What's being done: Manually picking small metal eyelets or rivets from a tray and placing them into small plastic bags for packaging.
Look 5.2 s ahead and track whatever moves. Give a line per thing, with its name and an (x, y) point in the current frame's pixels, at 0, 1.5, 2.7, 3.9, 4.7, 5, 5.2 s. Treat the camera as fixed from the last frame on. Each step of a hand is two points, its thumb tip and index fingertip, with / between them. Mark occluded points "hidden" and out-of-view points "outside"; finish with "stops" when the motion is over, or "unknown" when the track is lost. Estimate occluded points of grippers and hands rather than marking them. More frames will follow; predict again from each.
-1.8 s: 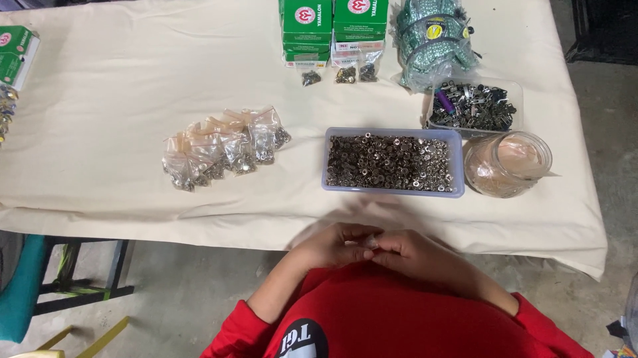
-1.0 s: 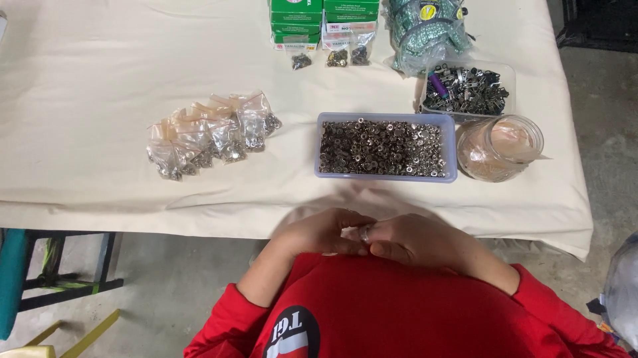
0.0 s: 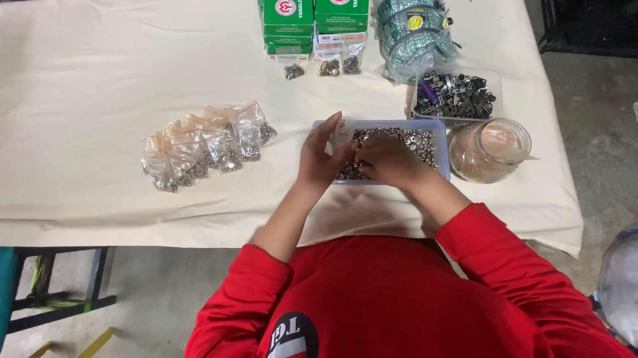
small clear plastic bag: (341, 134) (361, 147) stops
handful of metal eyelets: hidden (406, 149) (381, 144) (383, 141) stops
left hand: (354, 146)/(337, 113) (370, 158)/(362, 130) stops
right hand: (358, 169)/(358, 159) (407, 144)/(404, 135) (380, 141)/(376, 133) (383, 142)/(376, 132) (382, 143)/(374, 132) (387, 141)/(379, 129) (384, 141)/(374, 131)

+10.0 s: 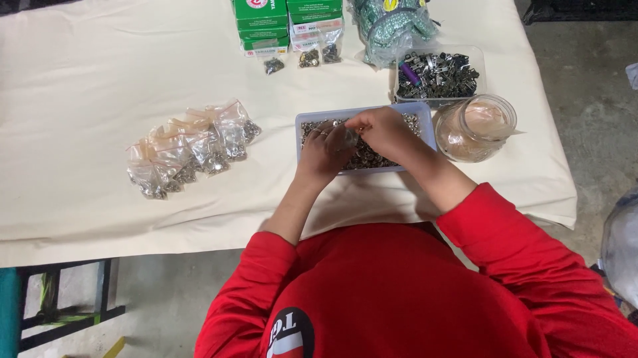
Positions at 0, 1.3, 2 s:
right hand: (363, 131)/(348, 125) (363, 133)/(348, 125) (354, 108)/(342, 104)

